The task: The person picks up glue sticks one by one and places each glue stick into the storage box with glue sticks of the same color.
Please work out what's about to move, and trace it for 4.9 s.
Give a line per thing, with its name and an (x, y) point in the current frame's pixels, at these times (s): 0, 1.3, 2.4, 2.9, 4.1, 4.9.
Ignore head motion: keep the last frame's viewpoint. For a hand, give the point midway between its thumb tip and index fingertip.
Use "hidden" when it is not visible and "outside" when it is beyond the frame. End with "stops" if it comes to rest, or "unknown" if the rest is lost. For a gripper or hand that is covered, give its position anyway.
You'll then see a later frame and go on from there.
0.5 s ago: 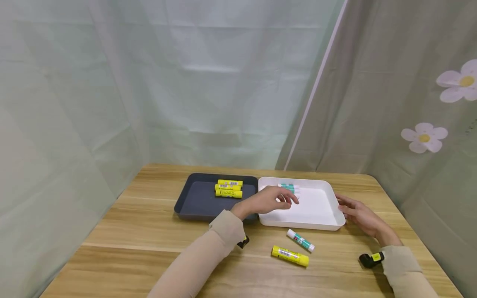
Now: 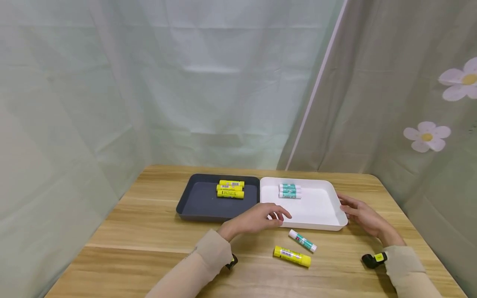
yellow glue stick: (292, 257) (293, 257) (281, 254) (273, 242) (244, 201) (236, 194)
left hand: (279, 222) (283, 260) (271, 255) (263, 242) (234, 202) (226, 194)

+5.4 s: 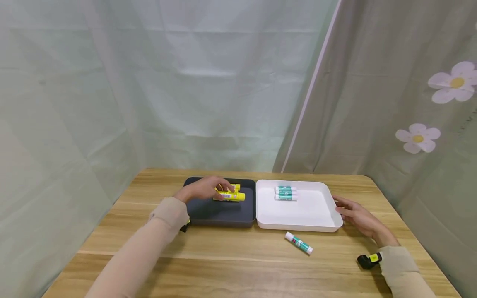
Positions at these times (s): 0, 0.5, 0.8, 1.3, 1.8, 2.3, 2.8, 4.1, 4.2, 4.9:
yellow glue stick: (230, 196) (229, 197) (229, 198) (228, 201) (226, 203) stops
left hand: (220, 197) (220, 196) (220, 199) (217, 202) (214, 205) (216, 205) (231, 199) (288, 227) (290, 230) (293, 246)

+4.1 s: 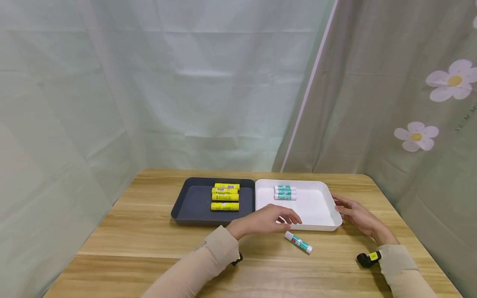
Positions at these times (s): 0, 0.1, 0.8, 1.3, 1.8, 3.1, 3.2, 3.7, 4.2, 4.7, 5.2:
white and green glue stick: (298, 242) (298, 242) (299, 243) (299, 245) (299, 247) (301, 211) (299, 207) (297, 196) (292, 197) (289, 200) (288, 201)
left hand: (288, 227) (289, 229) (293, 246) (292, 249) (292, 250) (293, 212) (292, 208) (291, 198) (288, 198) (285, 202) (284, 201)

